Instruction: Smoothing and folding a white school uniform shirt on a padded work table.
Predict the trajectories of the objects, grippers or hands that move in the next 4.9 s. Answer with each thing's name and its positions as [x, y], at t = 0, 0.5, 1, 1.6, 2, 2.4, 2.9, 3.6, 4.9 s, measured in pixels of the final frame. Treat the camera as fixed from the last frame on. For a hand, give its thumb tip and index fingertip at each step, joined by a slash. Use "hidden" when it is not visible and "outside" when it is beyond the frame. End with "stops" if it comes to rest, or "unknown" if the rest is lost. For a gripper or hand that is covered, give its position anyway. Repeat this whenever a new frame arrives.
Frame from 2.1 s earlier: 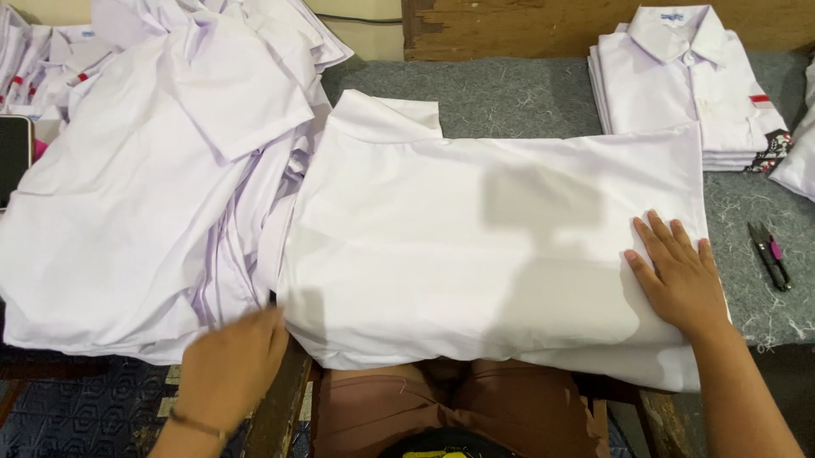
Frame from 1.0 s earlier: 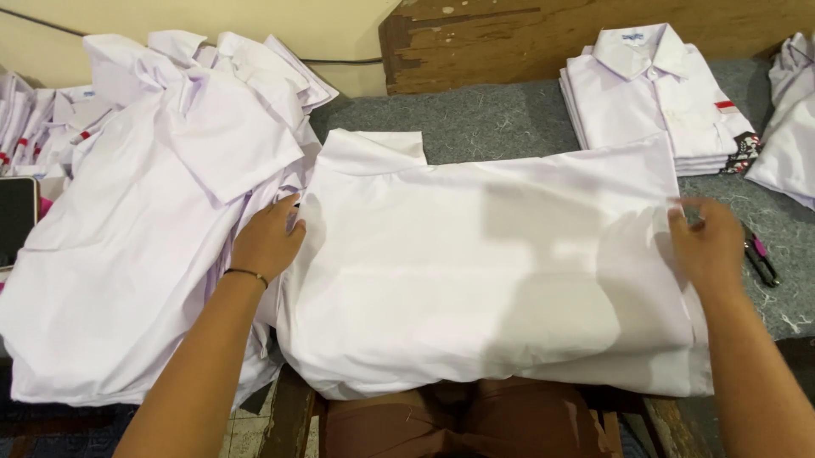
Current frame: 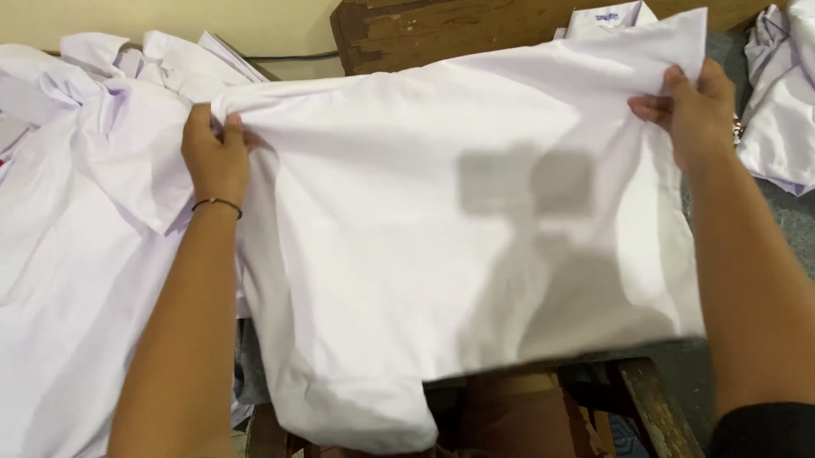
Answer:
left hand: [233, 121]/[221, 125] [404, 277]/[388, 235] [358, 301]/[343, 269] [360, 305]/[344, 272] [360, 303]/[344, 273] [367, 300]/[349, 268] [626, 335]/[590, 278] [620, 293]/[578, 244] [561, 300]/[548, 260]
right hand: [670, 71]/[672, 77] [416, 276]/[412, 244] [544, 272]/[540, 243] [477, 282]/[472, 255] [548, 299]/[549, 263] [714, 289]/[732, 263] [680, 288]/[667, 261] [778, 286]/[697, 268] [559, 288]/[570, 247]

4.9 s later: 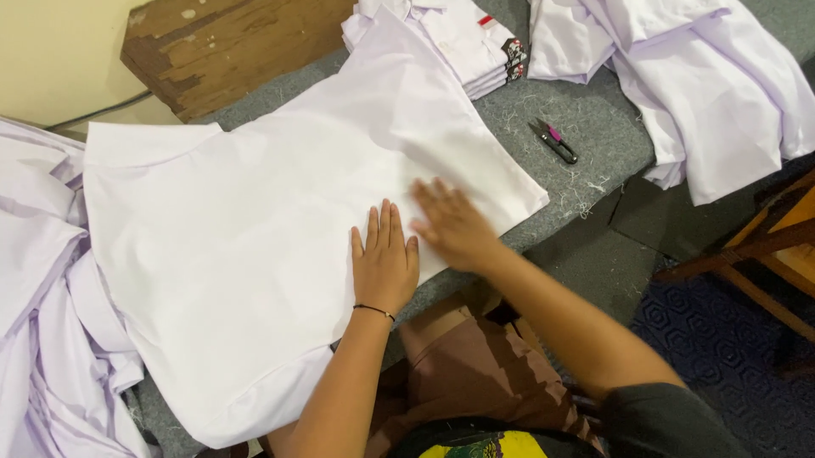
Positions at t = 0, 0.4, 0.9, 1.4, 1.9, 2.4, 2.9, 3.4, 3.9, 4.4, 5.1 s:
right hand: [419, 231]/[415, 193] [532, 189]/[544, 155] [430, 257]/[421, 220] [504, 207]/[514, 170] [497, 267]/[482, 274] [495, 197]/[477, 179] [504, 201]/[486, 180] [520, 198]/[505, 175] [521, 199]/[505, 175] [424, 232]/[412, 199] [532, 177]/[528, 150]

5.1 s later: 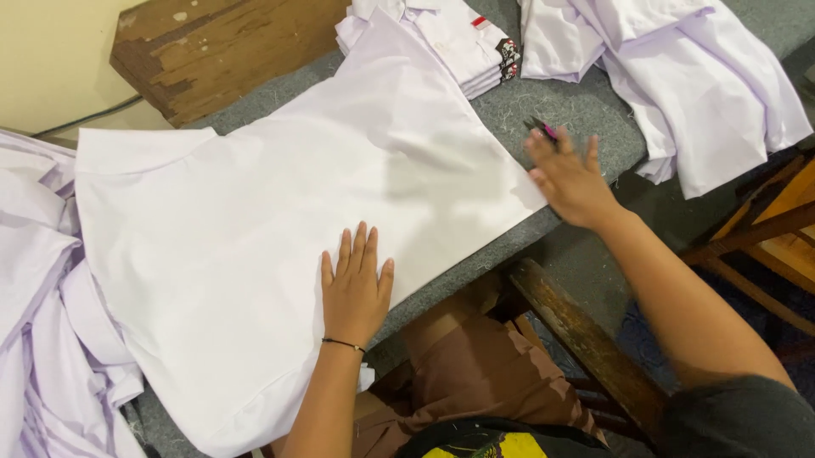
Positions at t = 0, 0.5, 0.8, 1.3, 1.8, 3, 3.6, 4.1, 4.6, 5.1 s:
white short-sleeved uniform shirt: [301, 214] [301, 214] [301, 214] [301, 214] [301, 214] [301, 214] [301, 214] [301, 214] [301, 214] [321, 216]
right hand: [531, 170]/[525, 144] [546, 186]/[547, 187] [549, 188]/[549, 191] [572, 168]/[591, 150] [432, 256]/[420, 221] [399, 259]/[391, 227] outside [190, 440]/[162, 389] [333, 314]/[315, 317] [447, 113]/[466, 99]

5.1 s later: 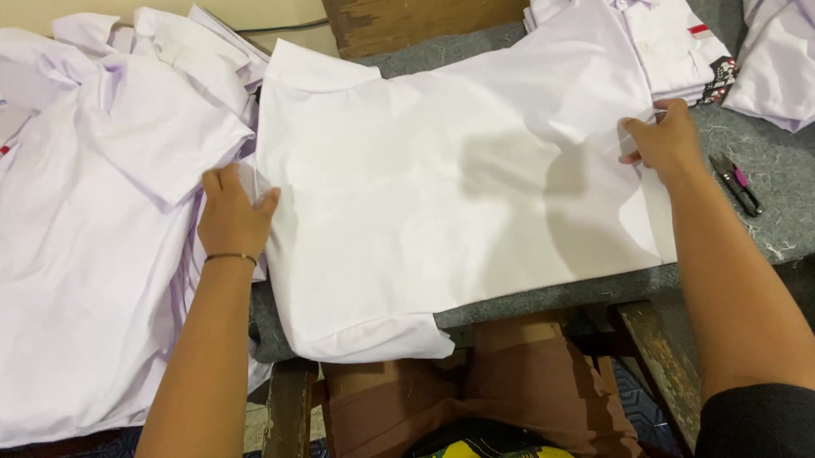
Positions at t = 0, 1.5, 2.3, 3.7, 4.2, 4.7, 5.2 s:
white short-sleeved uniform shirt: [458, 184] [447, 137] stops
left hand: [276, 191]/[237, 171] [221, 73]/[218, 60] [492, 154]/[482, 127] [554, 222]/[550, 227] [582, 234]/[578, 200] [553, 214]/[561, 208] [551, 214]/[558, 213]
right hand: [625, 121]/[652, 111] [642, 51]/[662, 64] [522, 136]/[501, 125] [531, 124]/[521, 126] stops

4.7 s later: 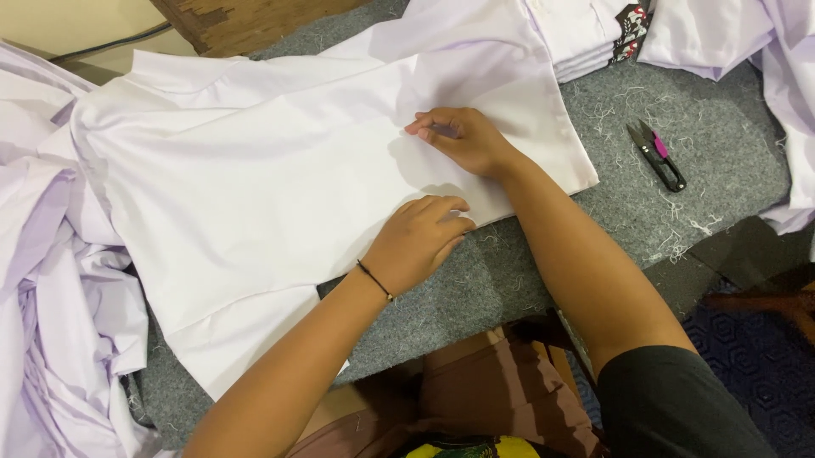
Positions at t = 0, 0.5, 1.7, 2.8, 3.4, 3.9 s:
left hand: [458, 236]/[467, 226] [460, 231]/[467, 230] [451, 320]/[466, 270] [94, 417]/[118, 390] [143, 409]/[151, 375] [197, 437]/[198, 398]
right hand: [417, 132]/[410, 134] [418, 131]/[411, 135] [415, 138]/[410, 135] outside outside/[173, 433] [269, 372]/[245, 366]

